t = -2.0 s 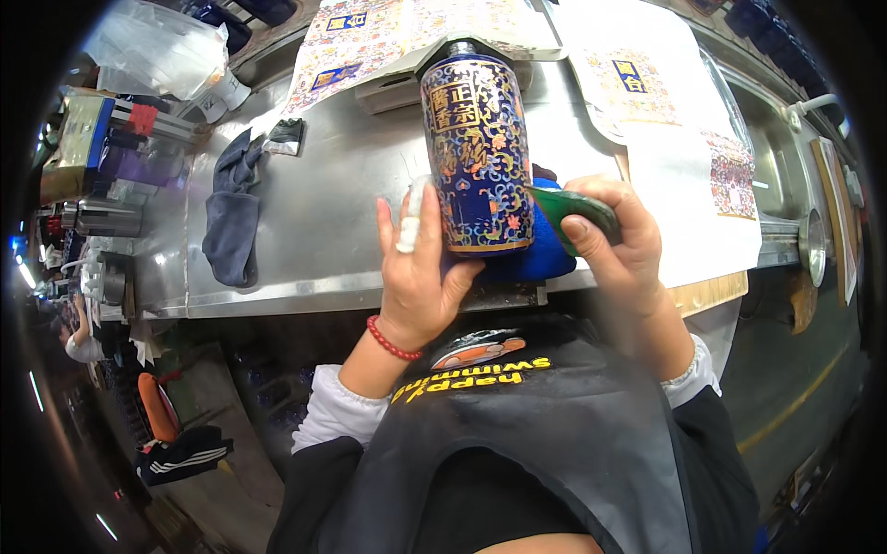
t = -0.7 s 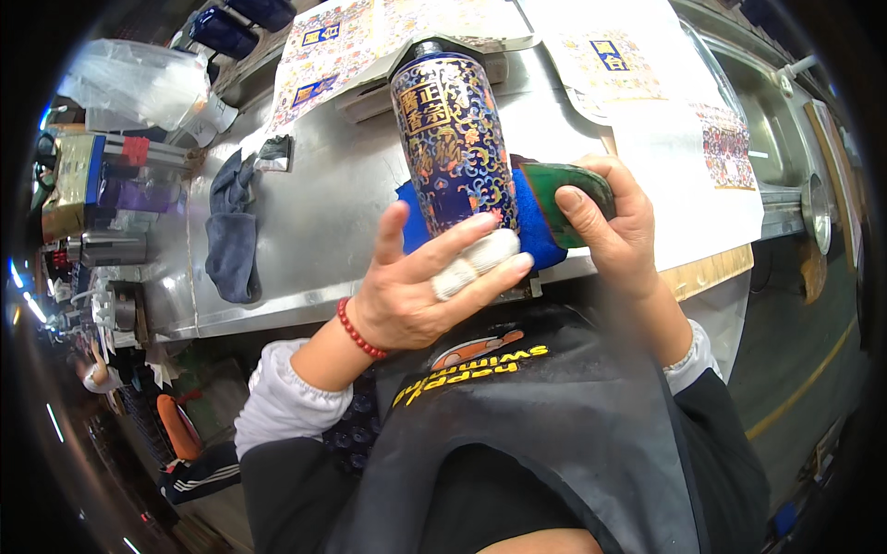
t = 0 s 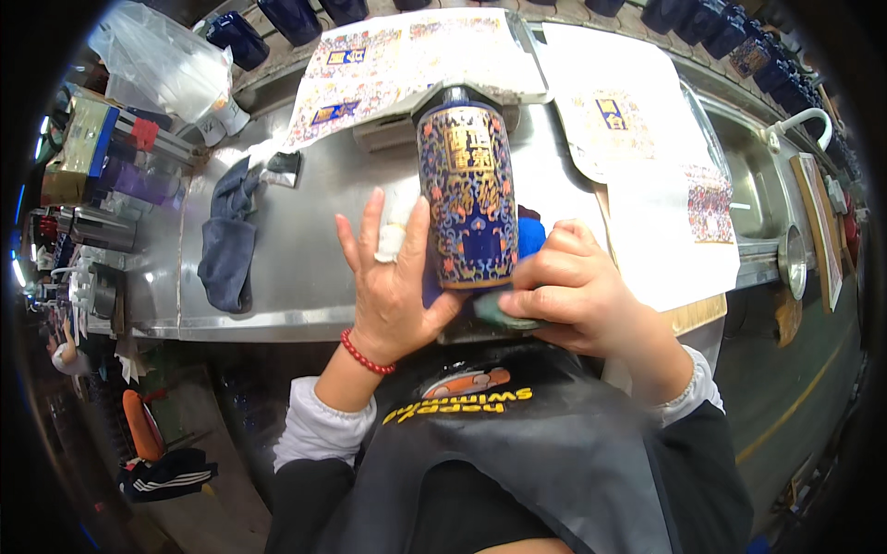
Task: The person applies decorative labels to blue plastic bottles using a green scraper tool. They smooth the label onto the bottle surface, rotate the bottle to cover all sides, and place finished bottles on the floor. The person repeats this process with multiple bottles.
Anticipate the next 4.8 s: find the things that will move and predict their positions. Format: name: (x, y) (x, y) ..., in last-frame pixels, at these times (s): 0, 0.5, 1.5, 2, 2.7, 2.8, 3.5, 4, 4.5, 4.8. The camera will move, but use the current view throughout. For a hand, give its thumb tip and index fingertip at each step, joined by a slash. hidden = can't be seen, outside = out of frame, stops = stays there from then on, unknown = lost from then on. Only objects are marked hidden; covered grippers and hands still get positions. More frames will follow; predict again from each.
green scraper: (504, 310) (525, 243) (453, 112) (527, 263) (516, 322) (520, 283) (486, 338) (550, 279) (521, 284) (514, 300)
left hand: (462, 286)/(428, 202) (480, 331)/(476, 273) (479, 289)/(425, 212) (486, 286)/(422, 194) (487, 283)/(433, 185) (486, 281)/(438, 188) (434, 269)/(426, 200) (484, 277)/(423, 189) (469, 288)/(416, 197) (482, 295)/(422, 206)
right hand: (523, 319)/(516, 305) (524, 263)/(519, 241) (467, 118)/(478, 120) (520, 280)/(506, 257) (527, 319)/(514, 306) (534, 287)/(525, 268) (514, 333)/(498, 317) (545, 290)/(542, 263) (526, 290)/(519, 268) (526, 326)/(514, 305)

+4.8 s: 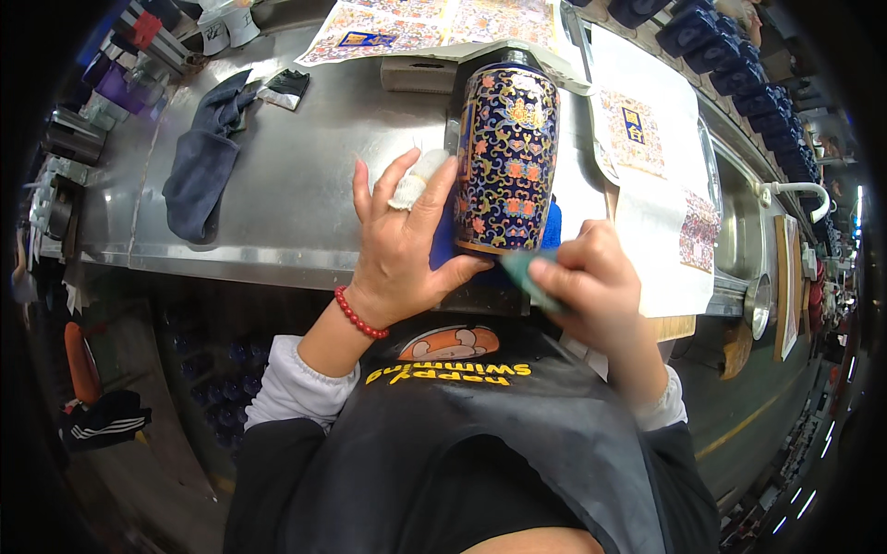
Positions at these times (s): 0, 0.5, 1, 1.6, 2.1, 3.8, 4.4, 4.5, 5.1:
blue bottle with ornate label: (506, 155) (504, 156) (506, 155) (505, 153) (512, 150) (501, 155) (482, 159) (481, 158) (430, 170)
green scraper: (531, 277) (551, 265) (583, 200) (555, 185) (584, 193) (569, 246) (542, 281) (541, 283) (512, 318)
left hand: (492, 265)/(454, 157) (489, 259)/(450, 156) (501, 295)/(487, 175) (508, 294)/(508, 178) (515, 242)/(512, 136) (491, 310)/(498, 249) (493, 47)/(514, 71) (500, 50)/(516, 70) (324, 31)/(381, 36)
right hand: (534, 305)/(534, 282) (539, 273)/(545, 246) (567, 208)/(577, 186) (558, 203)/(566, 176) (575, 207)/(587, 185) (552, 258)/(563, 231) (572, 253)/(584, 209) (566, 261)/(578, 217) (517, 332)/(487, 287)

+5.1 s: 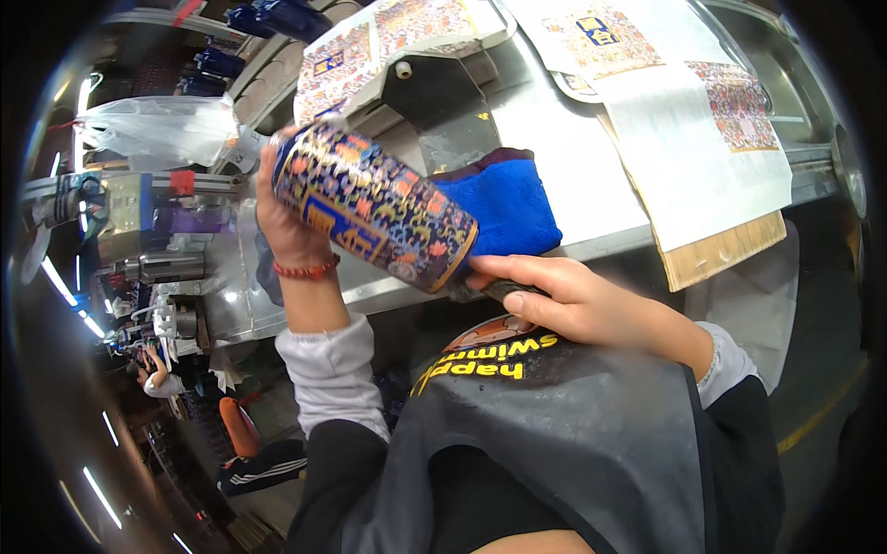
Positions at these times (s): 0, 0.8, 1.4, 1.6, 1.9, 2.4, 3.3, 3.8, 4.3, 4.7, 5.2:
blue bottle with ornate label: (371, 204) (308, 330) (323, 378) (327, 381) (326, 379) (325, 377) (330, 385) stops
green scraper: (507, 291) (430, 320) (421, 357) (413, 361) (396, 361) (379, 353) (384, 351) stops
left hand: (266, 155)/(303, 130) (225, 370)/(225, 338) (255, 408)/(254, 390) (265, 408)/(271, 394) (276, 408)/(282, 396) (288, 418)/(290, 403) (297, 439)/(294, 423) stops
right hand: (511, 304)/(476, 270) (419, 333)/(374, 287) (400, 362)/(369, 343) (394, 367)/(367, 349) (378, 364)/(356, 346) (364, 360)/(351, 340) (360, 355)/(360, 341) (365, 359)/(363, 340) (366, 358)/(366, 339) (365, 356)/(363, 338) (376, 366)/(367, 339)

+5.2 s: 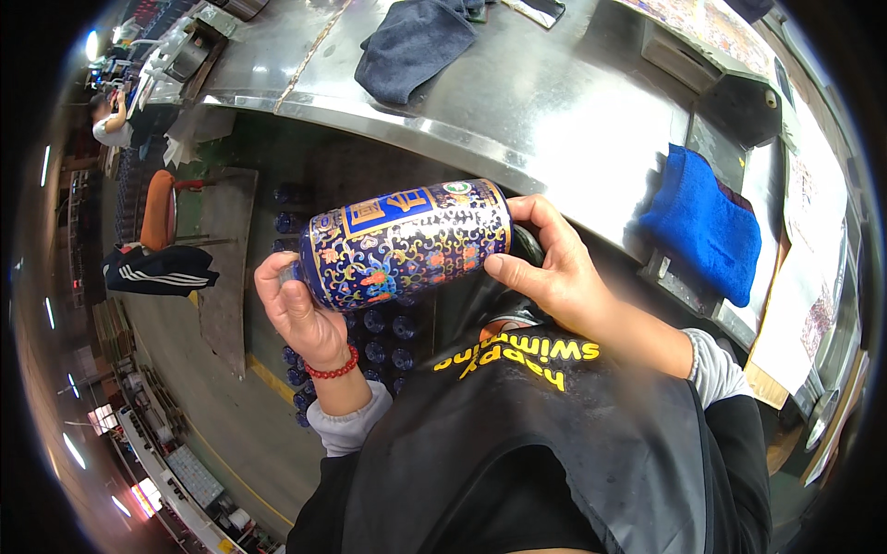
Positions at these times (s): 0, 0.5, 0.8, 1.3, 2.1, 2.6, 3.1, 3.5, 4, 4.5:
blue bottle with ornate label: (402, 245) (408, 240) (416, 240) (410, 241) (407, 249) (401, 241) (596, 101) (749, 174) (749, 187) (754, 176)
green scraper: (523, 256) (533, 240) (535, 246) hidden hidden hidden (651, 310) (727, 349) (729, 348) (734, 332)
left hand: (279, 289)/(287, 256) (294, 303)/(290, 268) (305, 289)/(299, 257) (304, 284)/(306, 251) (317, 271)/(322, 260) (306, 244)/(312, 229) outside (759, 64)/(755, 79) (759, 70)/(744, 90) (761, 70)/(746, 86)
right hand: (486, 263)/(491, 220) (496, 237)/(499, 215) (504, 233)/(505, 215) (497, 254)/(503, 216) (495, 255)/(499, 226) (499, 253)/(501, 233) (666, 262)/(636, 234) (753, 315)/(729, 289) (755, 314)/(716, 289) (756, 298)/(715, 273)

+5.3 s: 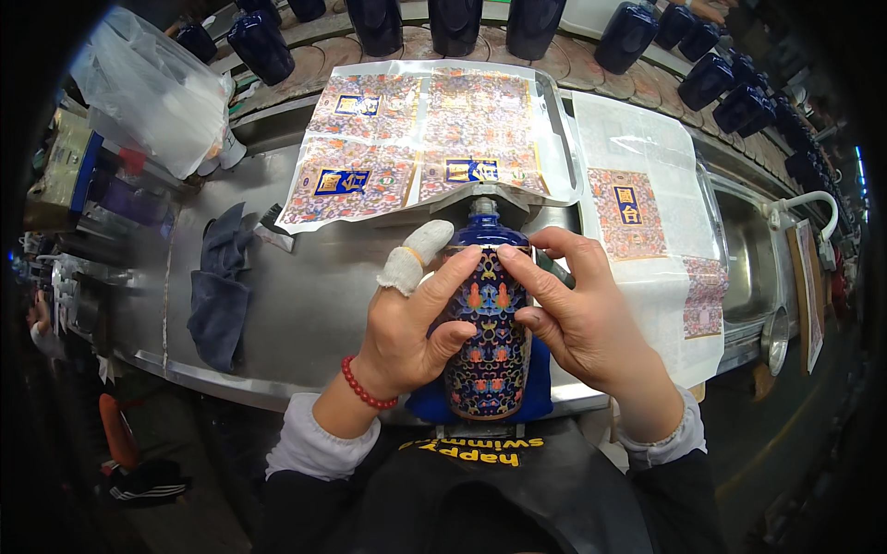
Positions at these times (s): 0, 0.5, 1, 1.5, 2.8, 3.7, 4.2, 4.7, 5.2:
left hand: (481, 336)/(471, 250) (489, 335)/(477, 251) (505, 328)/(488, 244) (468, 250)/(463, 226) (472, 243)/(462, 223) (472, 239)/(466, 225) (472, 241)/(467, 223) (470, 235)/(467, 220) (433, 293)/(442, 228)
right hand: (517, 314)/(504, 252) (516, 307)/(502, 251) (534, 296)/(525, 233) (522, 303)/(511, 243) (515, 306)/(503, 242) unknown

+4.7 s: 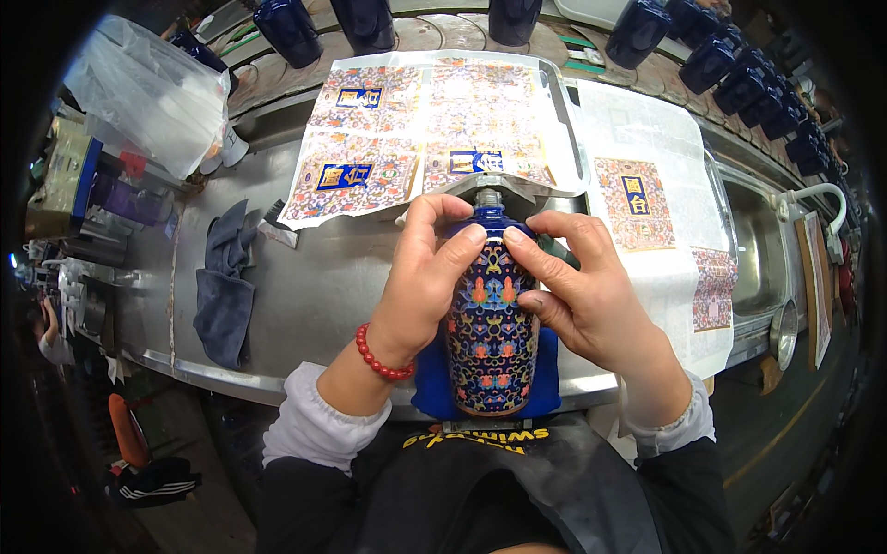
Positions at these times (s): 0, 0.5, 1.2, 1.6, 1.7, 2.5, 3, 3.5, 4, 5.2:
green scraper: (556, 252) (558, 252) (559, 255) (557, 256) (556, 255) (554, 285) (584, 263) (504, 333) (572, 272) (573, 295)
left hand: (475, 228)/(473, 213) (437, 290)/(447, 222) (502, 349)/(476, 232) (480, 326)/(466, 241) (487, 327)/(470, 242) (522, 368)/(509, 252) (472, 336)/(468, 232) (454, 331)/(442, 232) (485, 364)/(479, 276) (488, 361)/(484, 282)
right hand: (520, 299)/(511, 240) (526, 299)/(524, 231) (520, 302)/(520, 232) (524, 301)/(517, 239) (522, 301)/(515, 241) (525, 305)/(534, 224) (564, 275)/(568, 229) (522, 320)/(510, 303) (559, 264)/(568, 236) (561, 299)/(572, 276)

